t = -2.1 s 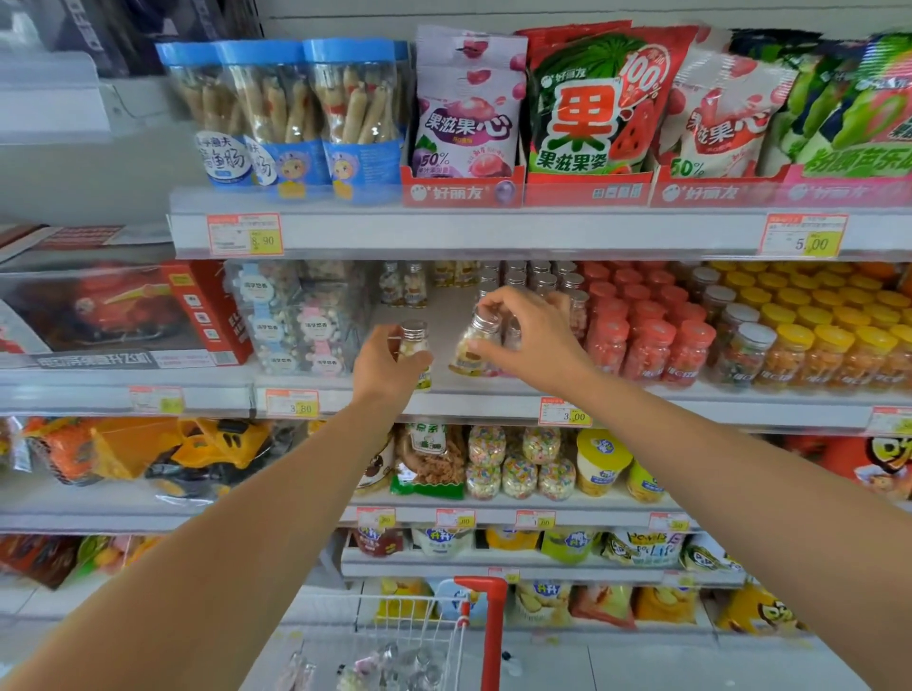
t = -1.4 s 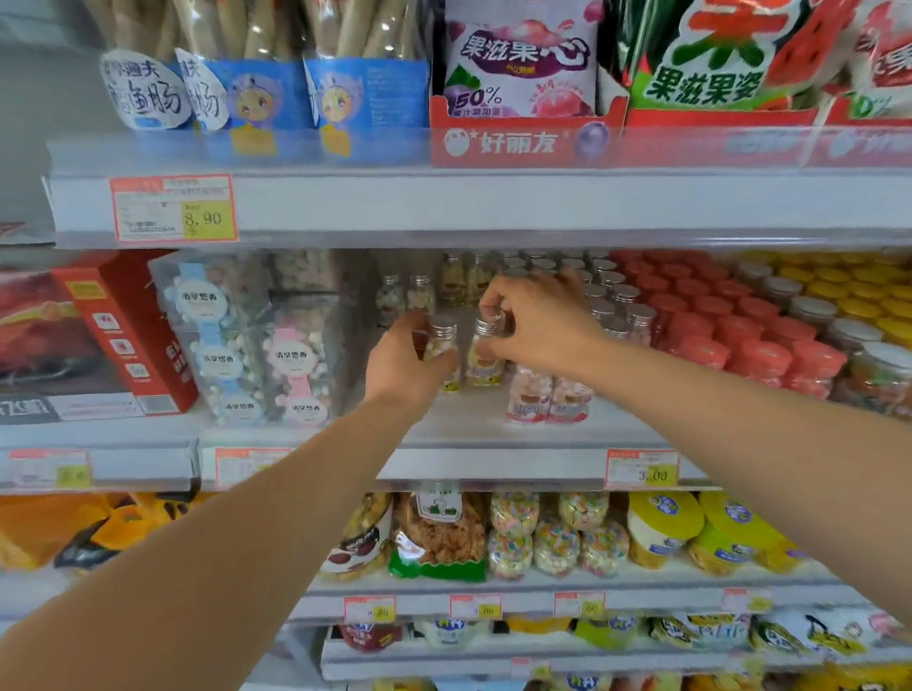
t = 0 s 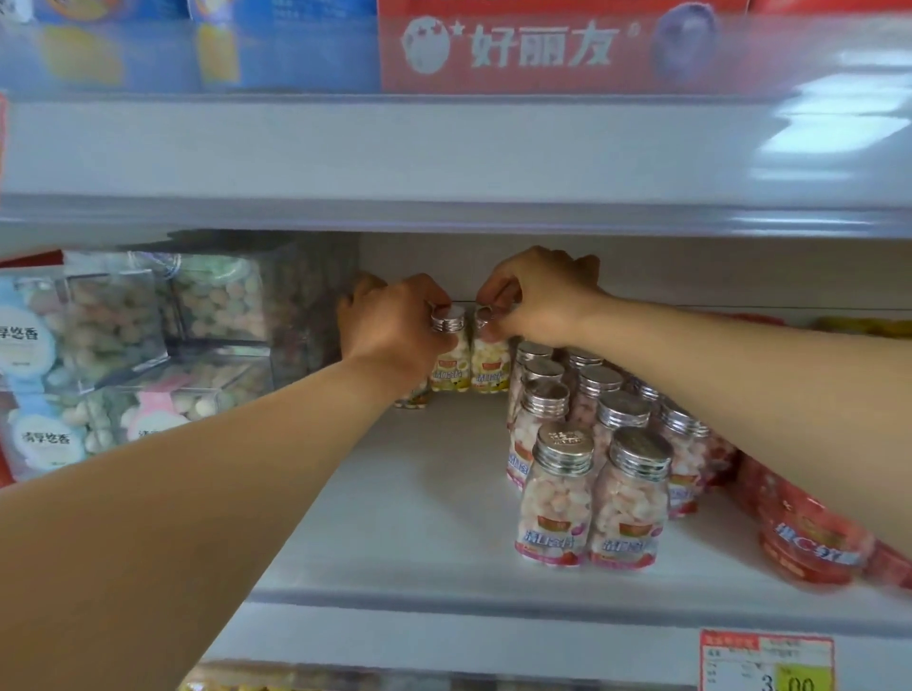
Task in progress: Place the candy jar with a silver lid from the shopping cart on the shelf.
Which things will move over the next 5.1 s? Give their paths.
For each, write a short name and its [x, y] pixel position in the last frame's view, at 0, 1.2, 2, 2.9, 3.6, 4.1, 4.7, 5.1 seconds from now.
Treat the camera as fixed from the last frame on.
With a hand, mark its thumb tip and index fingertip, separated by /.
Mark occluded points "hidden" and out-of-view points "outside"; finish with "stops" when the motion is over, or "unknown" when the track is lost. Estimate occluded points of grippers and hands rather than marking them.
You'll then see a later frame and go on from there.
left hand: [452, 323]/[445, 295] [456, 326]/[452, 281] [296, 555]/[341, 535] outside outside outside outside outside
right hand: [477, 332]/[479, 305] [483, 322]/[484, 299] [303, 510]/[272, 528] outside outside outside outside outside

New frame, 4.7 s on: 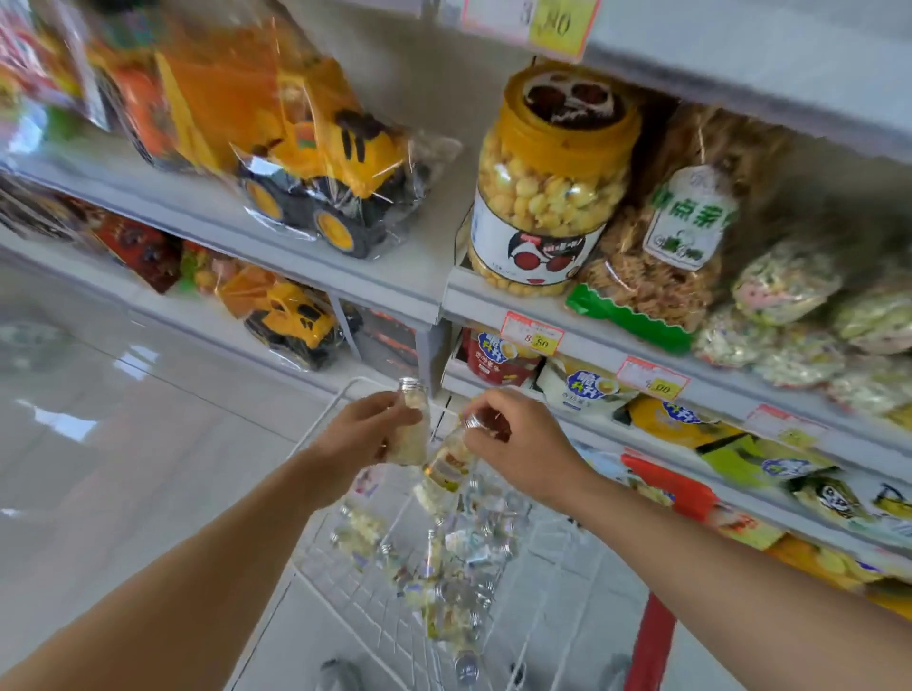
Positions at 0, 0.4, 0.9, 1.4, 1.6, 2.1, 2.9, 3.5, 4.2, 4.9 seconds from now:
yellow candy jar with silver lid: [408, 425] [535, 211] outside outside outside outside outside outside outside outside
yellow candy jar with silver lid: [447, 467] [703, 226] outside outside outside outside outside outside outside outside
left hand: [415, 414]/[424, 410] [611, 222]/[606, 182] outside outside outside outside outside outside outside [395, 546]/[409, 536]
right hand: [463, 429]/[463, 422] [710, 167]/[664, 157] outside outside outside outside outside outside outside [460, 547]/[459, 530]

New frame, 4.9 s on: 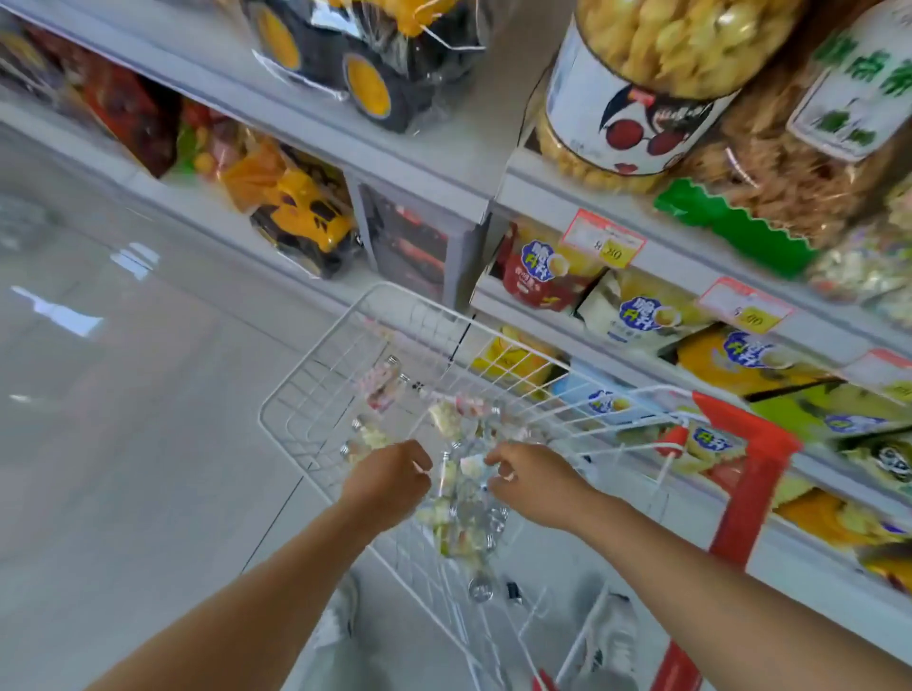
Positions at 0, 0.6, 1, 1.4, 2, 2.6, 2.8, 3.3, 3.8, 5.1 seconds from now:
yellow candy jar with silver lid: hidden hidden [451, 501] [454, 404] outside hidden hidden hidden hidden hidden
yellow candy jar with silver lid: hidden hidden [475, 523] [494, 414] outside hidden hidden hidden hidden hidden
left hand: [417, 469]/[431, 460] [438, 515]/[464, 491] [460, 484]/[454, 469] [468, 368]/[459, 379] [644, 48]/[682, 21] unknown
right hand: [486, 476]/[485, 459] [493, 535]/[487, 532] [489, 519]/[486, 506] [505, 401]/[505, 394] outside unknown

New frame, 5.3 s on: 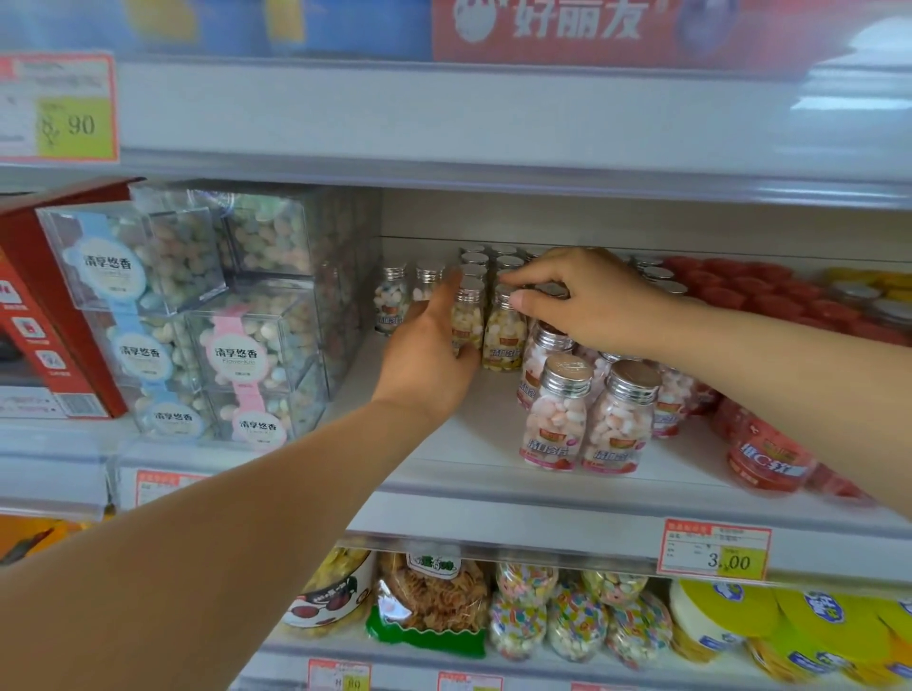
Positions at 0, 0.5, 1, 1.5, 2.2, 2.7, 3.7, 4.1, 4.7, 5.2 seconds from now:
yellow candy jar with silver lid: [504, 331] [466, 356] hidden hidden hidden hidden hidden hidden hidden hidden
left hand: [467, 342]/[459, 260] [305, 506]/[335, 474] outside outside outside outside outside outside outside outside
right hand: [508, 294]/[496, 274] [399, 514]/[369, 474] outside outside outside outside outside outside outside outside

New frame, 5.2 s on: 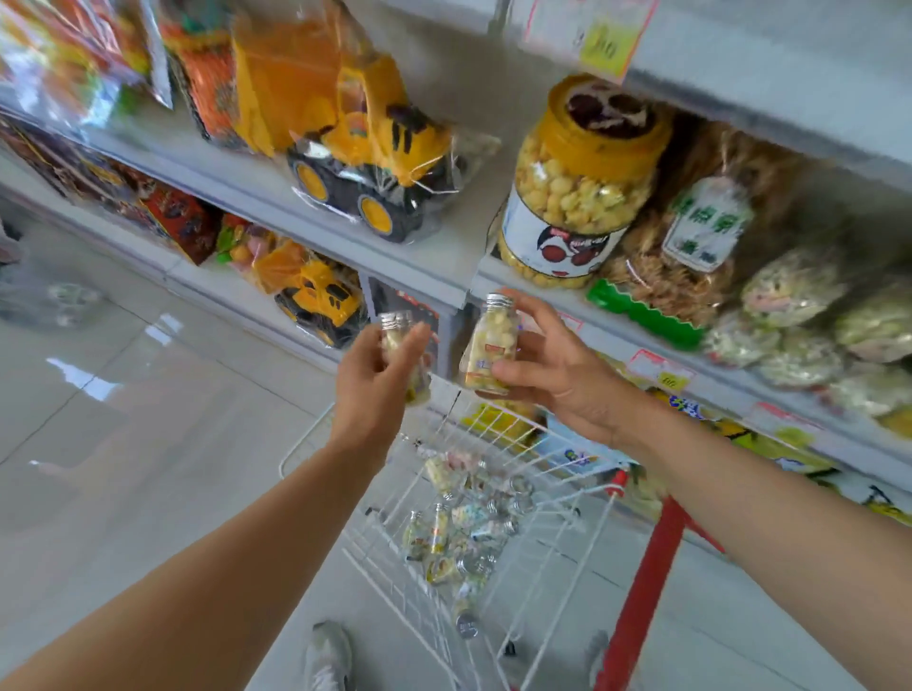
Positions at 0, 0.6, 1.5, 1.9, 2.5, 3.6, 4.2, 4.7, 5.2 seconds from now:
yellow candy jar with silver lid: [406, 360] outside outside outside outside stops
yellow candy jar with silver lid: [492, 346] outside outside outside outside stops
yellow candy jar with silver lid: [445, 570] [445, 570] [445, 570] [445, 570] [445, 570] [445, 570] [442, 564] [438, 554] [377, 502]
left hand: [424, 324]/[418, 342] outside outside outside outside [360, 530]/[313, 496] [356, 535]/[316, 501] [358, 533]/[318, 500] [388, 506]/[361, 500]
right hand: [493, 377]/[491, 301] outside outside outside outside [453, 550]/[449, 530] [462, 577]/[450, 564] [442, 550]/[433, 541] [368, 473]/[363, 468]

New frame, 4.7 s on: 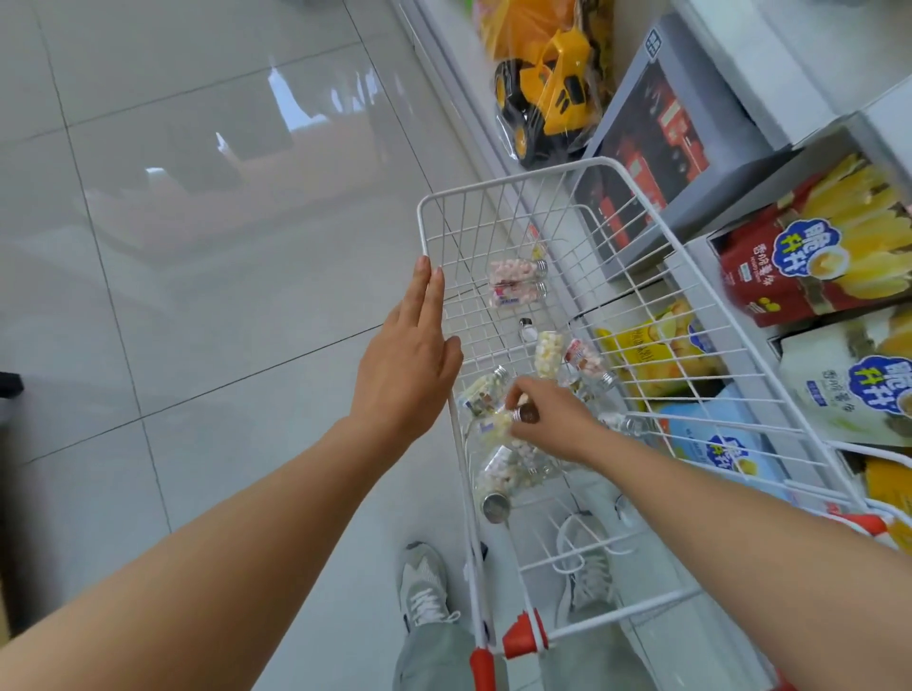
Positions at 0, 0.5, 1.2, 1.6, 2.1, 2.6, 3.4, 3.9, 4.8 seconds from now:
yellow candy jar with silver lid: [503, 425] [505, 310] [486, 313] [488, 312] [486, 309] [555, 212] hidden hidden hidden
yellow candy jar with silver lid: [516, 403] [516, 403] [516, 403] [500, 419] [518, 395] [679, 233] hidden hidden hidden
left hand: [457, 329]/[439, 260] [512, 324]/[484, 297] [501, 330]/[467, 308] [501, 329]/[466, 305] [500, 326]/[467, 309] [579, 253]/[533, 230] unknown
right hand: [510, 425]/[508, 409] [519, 267]/[510, 262] [539, 407]/[516, 371] [531, 395]/[513, 387] [522, 379]/[520, 373] [711, 199]/[670, 195] unknown

